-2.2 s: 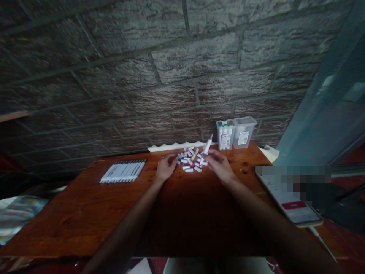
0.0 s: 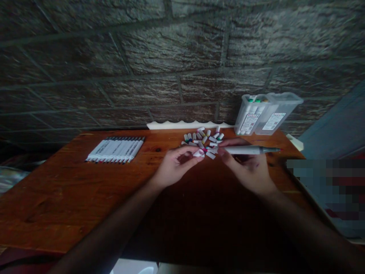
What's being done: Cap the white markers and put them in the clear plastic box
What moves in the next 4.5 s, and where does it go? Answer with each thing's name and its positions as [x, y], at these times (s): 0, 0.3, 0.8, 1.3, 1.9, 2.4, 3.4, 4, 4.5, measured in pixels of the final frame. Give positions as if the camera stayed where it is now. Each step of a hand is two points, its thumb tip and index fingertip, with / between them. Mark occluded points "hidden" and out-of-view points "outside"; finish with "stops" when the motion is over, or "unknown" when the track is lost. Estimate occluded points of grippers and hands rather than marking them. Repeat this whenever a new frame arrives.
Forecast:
white marker with pink tips: [244, 151] [235, 153] [236, 153] [244, 149] [238, 146] [233, 143] [240, 143] [229, 160] [243, 149]
right hand: [220, 152]/[220, 147] [215, 157]/[213, 150] [218, 153]/[216, 146] [221, 151]/[219, 144] [223, 148]/[220, 140] [222, 145]/[221, 150] [225, 146]/[223, 139] [213, 163]/[206, 157] [225, 151]/[220, 142]

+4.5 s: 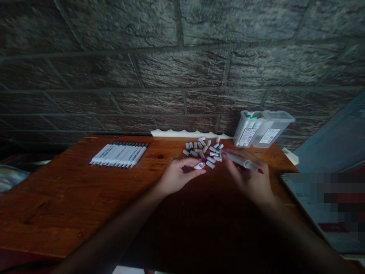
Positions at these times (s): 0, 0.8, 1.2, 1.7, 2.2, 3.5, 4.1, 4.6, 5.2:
white marker with pink tips: [241, 161] [228, 172] [243, 160] [243, 152] [242, 151] [250, 149] [253, 146] stops
white marker cap with pink end: [200, 166] [199, 166] [198, 164] [198, 164] [198, 162] [189, 157] hidden hidden hidden
white marker cap with pink end: hidden hidden hidden hidden hidden [200, 164] [200, 164] [201, 149] [223, 196]
left hand: [204, 173]/[203, 167] [204, 172]/[205, 169] [204, 172]/[204, 167] [204, 171]/[202, 165] [204, 171]/[201, 163] [188, 160]/[189, 156] [201, 151]/[197, 156] [204, 148]/[202, 152] [231, 200]/[226, 183]
right hand: [224, 161]/[220, 153] [214, 174]/[208, 166] [226, 159]/[223, 154] [230, 151]/[228, 150] [231, 151]/[228, 150] [234, 145]/[235, 159] [238, 144]/[238, 154] [241, 144]/[239, 153] [239, 144]/[240, 156]

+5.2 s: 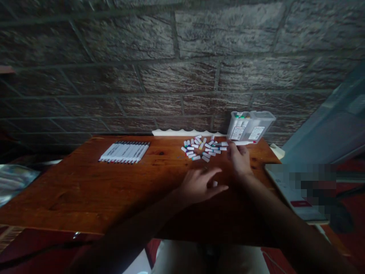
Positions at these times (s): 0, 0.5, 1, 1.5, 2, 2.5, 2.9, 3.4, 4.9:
white marker with pink tips: [240, 143] [242, 145] [238, 145] [233, 145] [219, 156] [227, 151] [220, 156] [234, 142] [225, 144]
white marker cap with pink end: [214, 183] [210, 179] [203, 160] [200, 159] [199, 158] [199, 158] [199, 158] [198, 153] [198, 152]
left hand: [220, 185]/[217, 173] [216, 183]/[212, 179] [207, 164]/[206, 159] [205, 164]/[201, 159] [204, 162]/[202, 158] [204, 163]/[201, 159] [204, 162]/[202, 158] [202, 159]/[201, 155] [198, 155]/[199, 150]

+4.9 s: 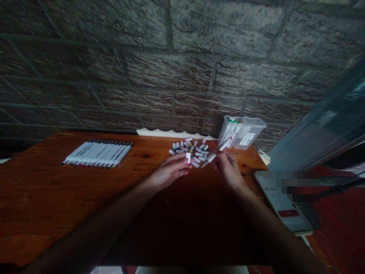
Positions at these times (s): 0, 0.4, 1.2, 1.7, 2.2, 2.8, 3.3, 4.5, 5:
white marker with pink tips: [218, 151] [200, 156] [222, 156] [215, 165] [230, 152] [213, 157] [204, 157] [205, 164] [202, 163]
white marker cap with pink end: [188, 158] [183, 154] [189, 165] [190, 166] [190, 165] [191, 166] [188, 165] [187, 175] [183, 171]
left hand: [188, 162]/[190, 156] [186, 161]/[185, 153] [193, 171]/[192, 164] [194, 171]/[194, 164] [194, 171]/[193, 165] [194, 171]/[195, 164] [193, 170]/[194, 163] [195, 180]/[196, 176] [190, 171]/[192, 171]
right hand: [213, 150]/[212, 159] [199, 170]/[196, 157] [207, 160]/[208, 157] [200, 166]/[200, 163] [213, 152]/[215, 151] [203, 158]/[204, 164] [201, 158]/[201, 162] [199, 166]/[199, 162] [195, 164]/[196, 160]

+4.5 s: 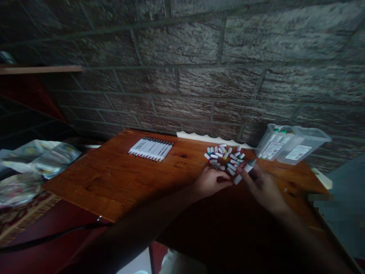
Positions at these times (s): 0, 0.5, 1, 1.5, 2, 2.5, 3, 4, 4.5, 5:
white marker with pink tips: [245, 171] [242, 170] [248, 169] [261, 160] [267, 155] [242, 169] [243, 170] [249, 169] [253, 168] [265, 177]
white marker cap with pink end: [224, 179] [220, 174] [228, 179] [228, 174] [231, 178] [231, 181] [233, 182] [240, 180] [244, 182] [255, 188]
left hand: [233, 185]/[233, 182] [228, 176]/[229, 176] [235, 185]/[236, 178] [231, 179]/[229, 177] [234, 184]/[231, 180] [235, 188]/[231, 183] [237, 192]/[230, 186] [229, 182]/[228, 183] stops
right hand: [239, 172]/[239, 167] [235, 169]/[235, 165] [243, 166]/[242, 166] [256, 160]/[255, 151] [256, 161]/[250, 165] [238, 174]/[236, 180] [236, 176]/[237, 178] [241, 174]/[239, 167] [246, 172]/[245, 167] [250, 164]/[258, 180]

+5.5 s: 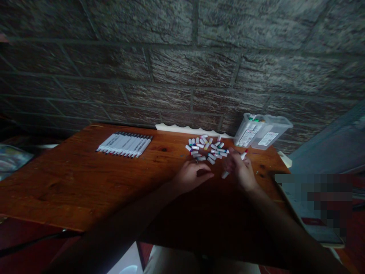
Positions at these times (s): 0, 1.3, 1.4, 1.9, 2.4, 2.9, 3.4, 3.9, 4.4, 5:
white marker with pink tips: [236, 163] [214, 158] [208, 153] [181, 139] [179, 140] [187, 143] [205, 163] [205, 164] [206, 159] [210, 169]
white marker cap with pink end: [225, 174] [204, 173] [200, 167] [186, 146] [186, 146] [188, 159] [194, 180] [190, 179] hidden hidden
white marker cap with pink end: hidden hidden hidden hidden [207, 142] [201, 137] [231, 143] [227, 145] [222, 153] [225, 168]
left hand: [213, 176]/[213, 175] [213, 167]/[215, 167] [208, 159]/[211, 160] [183, 141]/[184, 139] [179, 139]/[181, 139] [191, 149]/[192, 144] [204, 175]/[208, 169] [202, 175]/[208, 166] [203, 169]/[206, 159] [206, 175]/[210, 166]
right hand: [229, 150]/[233, 164] [220, 156]/[216, 157] [219, 156]/[213, 154] [214, 163]/[211, 160] [206, 141]/[204, 141] [202, 139]/[203, 140] [231, 145]/[229, 143] [228, 148]/[227, 144] [223, 152]/[222, 152] [234, 142]/[226, 155]

